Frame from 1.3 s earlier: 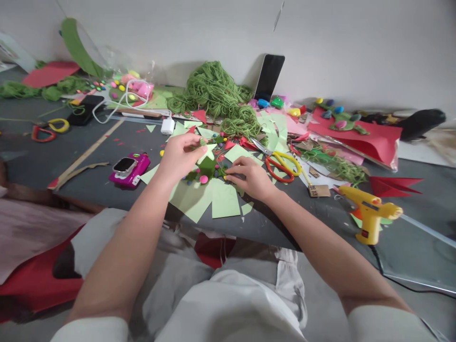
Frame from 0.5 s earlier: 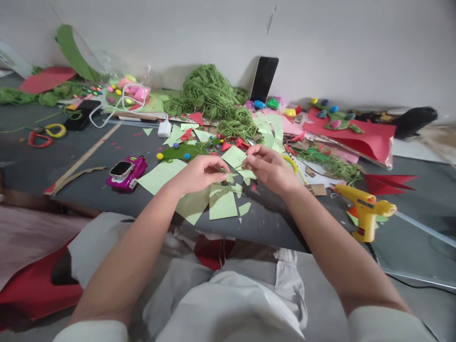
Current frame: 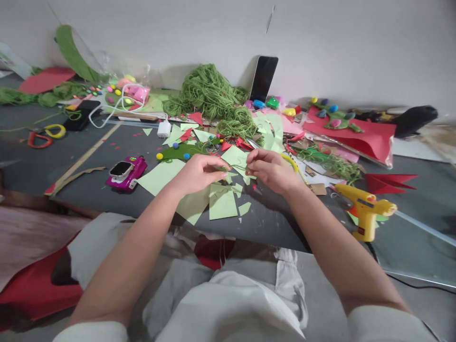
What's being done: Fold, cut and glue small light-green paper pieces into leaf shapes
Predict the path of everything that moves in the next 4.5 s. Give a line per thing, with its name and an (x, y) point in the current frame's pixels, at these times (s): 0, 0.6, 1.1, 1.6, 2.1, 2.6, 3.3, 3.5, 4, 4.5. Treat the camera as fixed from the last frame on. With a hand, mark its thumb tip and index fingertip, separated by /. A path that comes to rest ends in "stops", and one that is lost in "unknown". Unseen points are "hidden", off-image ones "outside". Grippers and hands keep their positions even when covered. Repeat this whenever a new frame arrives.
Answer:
small light-green paper cutout: (227, 171) (229, 172) (221, 171) (218, 175) (230, 177) (230, 175) (230, 172) (229, 172) (235, 176) (233, 173)
green yarn strand: (239, 168) (234, 170) (239, 164) (240, 165) (240, 166) (240, 167) (240, 180) (239, 182) (247, 194) (253, 185)
left hand: (230, 175)/(230, 173) (224, 173)/(233, 174) (216, 171)/(225, 172) (217, 175)/(217, 172) (230, 180)/(230, 176) (235, 187)/(235, 170) (232, 173)/(231, 170) (230, 171)/(230, 168) (234, 177)/(241, 175) (233, 175)/(232, 170)
right hand: (249, 167)/(250, 163) (235, 174)/(237, 175) (262, 147)/(263, 154) (278, 140)/(283, 132) (234, 183)/(225, 175) (243, 163)/(247, 170) (247, 182)/(251, 187) (248, 189)/(254, 193) (237, 165)/(235, 168) (252, 155)/(252, 159)

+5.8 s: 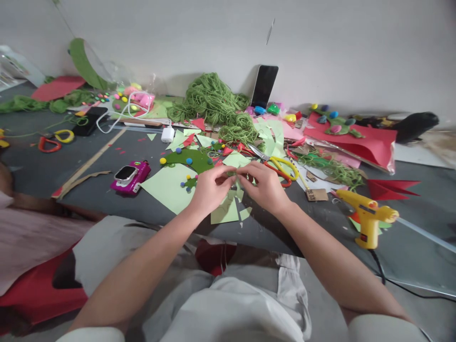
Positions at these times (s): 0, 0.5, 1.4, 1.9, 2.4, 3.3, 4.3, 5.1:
small light-green paper cutout: (236, 178) (235, 178) (236, 181) (235, 187) (231, 176) (237, 186) (234, 180) (235, 182)
green yarn strand: (239, 187) (238, 186) (238, 188) (239, 191) (236, 176) (240, 193) (237, 179) (239, 186)
left hand: (236, 179)/(238, 172) (235, 175)/(237, 176) (235, 181)/(231, 168) (237, 192)/(235, 182) (230, 170)/(220, 167) (238, 193)/(236, 183) (238, 172)/(228, 168) (243, 191)/(237, 181)
right hand: (241, 176)/(236, 177) (240, 177)/(234, 178) (240, 184)/(239, 185) (243, 191)/(241, 194) (241, 180)/(240, 183) (242, 187)/(242, 190) (240, 179)/(237, 182) (241, 185)/(240, 187)

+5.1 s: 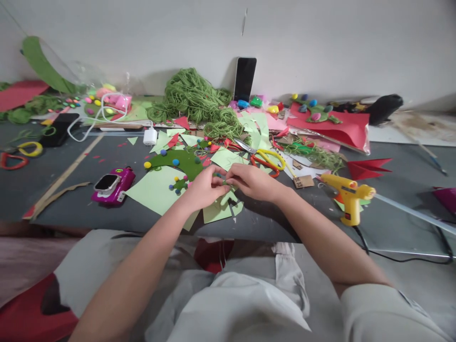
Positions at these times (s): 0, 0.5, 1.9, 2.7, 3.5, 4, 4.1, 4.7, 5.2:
small light-green paper cutout: (224, 180) (222, 174) (226, 180) (215, 173) (224, 173) (223, 174) (224, 174) (219, 172) (223, 174)
green yarn strand: (229, 182) (226, 171) (229, 181) (230, 174) (227, 169) stops
left hand: (233, 188)/(226, 178) (223, 168)/(213, 164) (224, 181)/(221, 172) (214, 170)/(210, 164) (224, 174)/(222, 170) (224, 175)/(221, 167) (224, 176)/(221, 168) (219, 171)/(216, 167) (222, 173)/(221, 163)
right hand: (230, 181)/(230, 184) (230, 174)/(229, 178) (234, 180)/(232, 183) (244, 183)/(248, 186) (228, 171)/(229, 176) (229, 170)/(234, 177) (231, 167)/(237, 177) (232, 176)/(232, 175) (227, 185)/(220, 170)

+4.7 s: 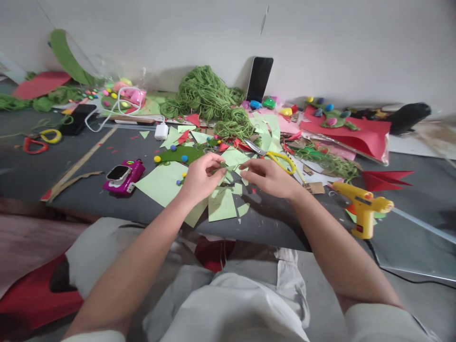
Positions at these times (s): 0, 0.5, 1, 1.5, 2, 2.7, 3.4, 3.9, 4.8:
small light-green paper cutout: (227, 171) (232, 173) (232, 172) (233, 175) (230, 175) (229, 174) (233, 178) (230, 172) (233, 179)
green yarn strand: (236, 171) (236, 170) (237, 168) (236, 174) (234, 174) (235, 176) (235, 179) (235, 169) (236, 180)
left hand: (227, 170)/(224, 165) (230, 172)/(230, 162) (230, 171)/(226, 166) (229, 175)/(237, 169) (228, 171)/(231, 164) (230, 168)/(225, 160) (239, 181)/(231, 170) (230, 167)/(222, 161) (237, 187)/(232, 176)
right hand: (240, 176)/(240, 175) (235, 184)/(228, 168) (239, 169)/(241, 172) (239, 174)/(238, 175) (238, 175)/(235, 175) (237, 178)/(236, 183) (237, 177)/(237, 180) (242, 173)/(237, 175) (240, 181)/(239, 183)

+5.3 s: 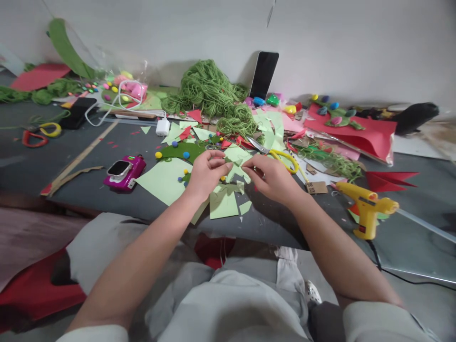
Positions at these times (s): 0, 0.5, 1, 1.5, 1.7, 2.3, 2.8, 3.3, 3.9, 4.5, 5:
small light-green paper cutout: (232, 169) (235, 174) (236, 175) (233, 170) (234, 172) (238, 180) (234, 171) (235, 171) (237, 176) (239, 180) (234, 171)
green yarn strand: (239, 167) (241, 173) (239, 177) (240, 169) (240, 170) (241, 180) (239, 168) (240, 168) (241, 176) (243, 181) (238, 171)
left hand: (234, 165)/(223, 158) (237, 176)/(229, 165) (238, 181)/(233, 170) (235, 165)/(223, 159) (235, 166)/(223, 158) (241, 188)/(235, 175) (236, 167)/(224, 162) (236, 165)/(227, 158) (241, 173)/(235, 167) (240, 186)/(241, 180) (240, 171)/(231, 167)
right hand: (245, 171)/(244, 175) (246, 176)/(242, 180) (243, 178)/(242, 180) (244, 173)/(243, 178) (245, 173)/(243, 178) (244, 182)/(242, 185) (244, 173)/(241, 176) (244, 171)/(244, 176) (242, 180)/(243, 183) (248, 185)/(246, 188) (241, 175)/(239, 179)

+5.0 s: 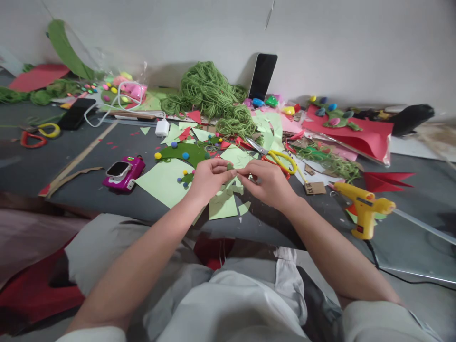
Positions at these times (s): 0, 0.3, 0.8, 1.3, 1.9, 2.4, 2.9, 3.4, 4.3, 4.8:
left hand: (239, 172)/(231, 168) (236, 166)/(229, 162) (238, 178)/(234, 172) (241, 182)/(236, 176) (236, 166)/(229, 162) (237, 169)/(230, 161) (238, 182)/(235, 174) (235, 172)/(233, 167) (240, 185)/(238, 178) (233, 171)/(230, 166)

